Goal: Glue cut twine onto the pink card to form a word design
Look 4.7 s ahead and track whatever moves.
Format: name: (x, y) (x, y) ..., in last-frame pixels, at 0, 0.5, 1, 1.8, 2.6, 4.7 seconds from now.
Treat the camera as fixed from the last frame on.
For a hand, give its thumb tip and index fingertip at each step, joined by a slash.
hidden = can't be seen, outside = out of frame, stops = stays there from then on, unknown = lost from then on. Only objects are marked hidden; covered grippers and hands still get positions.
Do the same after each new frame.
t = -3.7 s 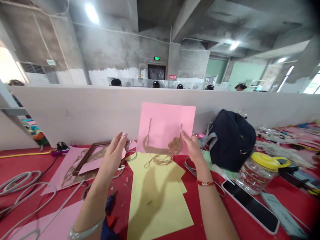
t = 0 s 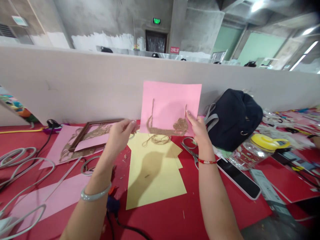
pink card with twine design: (170, 109) (164, 127) (158, 163) (158, 166) stops
grey-handled scissors: (194, 155) (194, 155) (194, 155) (200, 160) (200, 153) hidden
left hand: (136, 120)/(134, 131) (182, 163)/(165, 181) (154, 187)/(152, 196) (144, 137)/(142, 143) unknown
right hand: (186, 111)/(182, 112) (176, 127)/(176, 129) (177, 142)/(177, 149) (198, 164)/(203, 163) (188, 155)/(193, 159) unknown

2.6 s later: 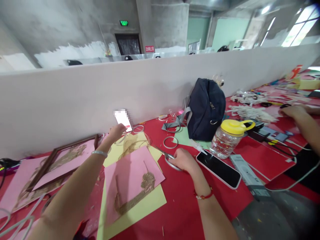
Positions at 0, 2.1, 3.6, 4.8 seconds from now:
grey-handled scissors: (170, 159) hidden (140, 165) (141, 166)
loose coil of twine: (135, 145) (129, 150) stops

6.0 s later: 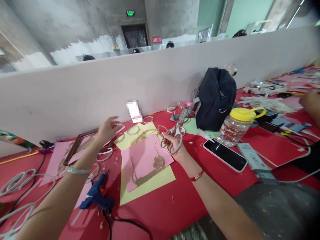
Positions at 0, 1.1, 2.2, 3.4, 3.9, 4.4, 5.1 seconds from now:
grey-handled scissors: (175, 133) (160, 141) (161, 139) (175, 133) (178, 136) stops
blue hot glue gun: (97, 193) (97, 193) (97, 193) (97, 193) (90, 198) (109, 186) (138, 169)
short cut piece of twine: hidden hidden hidden (126, 135) (66, 156) (65, 174) (127, 169)
right hand: (162, 132)/(166, 135) (159, 133)/(156, 153) (168, 129)/(158, 153) (163, 141)/(166, 138) (95, 214)/(108, 189) unknown

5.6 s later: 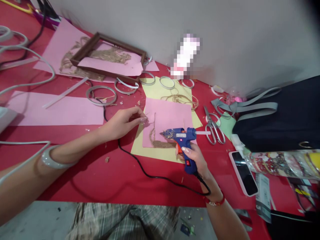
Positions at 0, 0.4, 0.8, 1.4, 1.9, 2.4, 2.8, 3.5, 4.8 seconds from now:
blue hot glue gun: (183, 141) (182, 142) (181, 143) (181, 144) (183, 145) (185, 146) (185, 145) (185, 143) (199, 134)
short cut piece of twine: (149, 122) (149, 122) (149, 122) (149, 123) (149, 123) (149, 122) (150, 122) (149, 122) (146, 116)
left hand: (148, 119)/(144, 121) (148, 119)/(144, 121) (148, 119)/(144, 121) (148, 120)/(143, 122) (147, 120)/(143, 122) (147, 120)/(143, 122) (147, 120)/(143, 122) (149, 120)/(144, 122) (146, 113)/(140, 115)
right hand: (179, 148)/(177, 153) (178, 148)/(176, 153) (178, 149)/(176, 154) (179, 151)/(177, 157) (180, 153)/(178, 160) (181, 153)/(180, 159) (182, 153)/(182, 158) (181, 151)/(182, 157) (196, 143)/(184, 139)

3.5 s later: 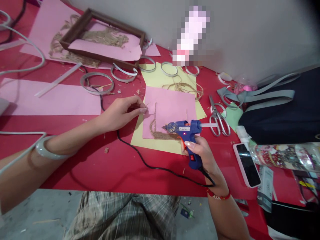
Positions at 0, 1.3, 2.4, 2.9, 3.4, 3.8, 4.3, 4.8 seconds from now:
blue hot glue gun: (187, 134) (203, 123) (109, 92) stops
short cut piece of twine: (149, 112) (145, 106) (173, 120) (169, 123) (161, 125) (156, 125) (157, 124) (158, 125)
left hand: (149, 110)/(143, 112) (145, 102)/(139, 104) (183, 131)/(170, 127) (173, 124)/(166, 123) (151, 142)/(146, 147) (151, 138)/(151, 132) (153, 142)/(158, 128) (153, 142)/(158, 129)
right hand: (183, 142)/(183, 148) (199, 133)/(187, 130) (168, 112)/(175, 114) (168, 117)/(170, 115) (158, 120)/(162, 120) (154, 120)/(158, 122) (156, 120)/(158, 121) (160, 121)/(162, 124)

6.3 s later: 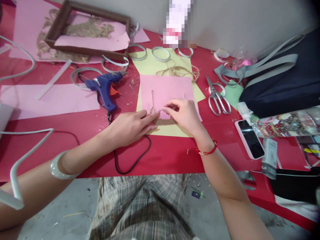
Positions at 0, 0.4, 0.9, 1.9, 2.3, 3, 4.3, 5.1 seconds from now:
left hand: (154, 127)/(158, 113) (154, 127)/(158, 113) (154, 127)/(157, 113) (158, 122)/(160, 111) (157, 122)/(160, 111) (158, 122)/(160, 111) (149, 121)/(155, 119) (148, 121)/(157, 119)
right hand: (160, 106)/(163, 111) (163, 106)/(165, 109) (161, 112)/(165, 115) (164, 114)/(165, 117) (165, 112)/(163, 115) (165, 113)/(162, 117) (159, 115)/(162, 116) (160, 115)/(162, 116)

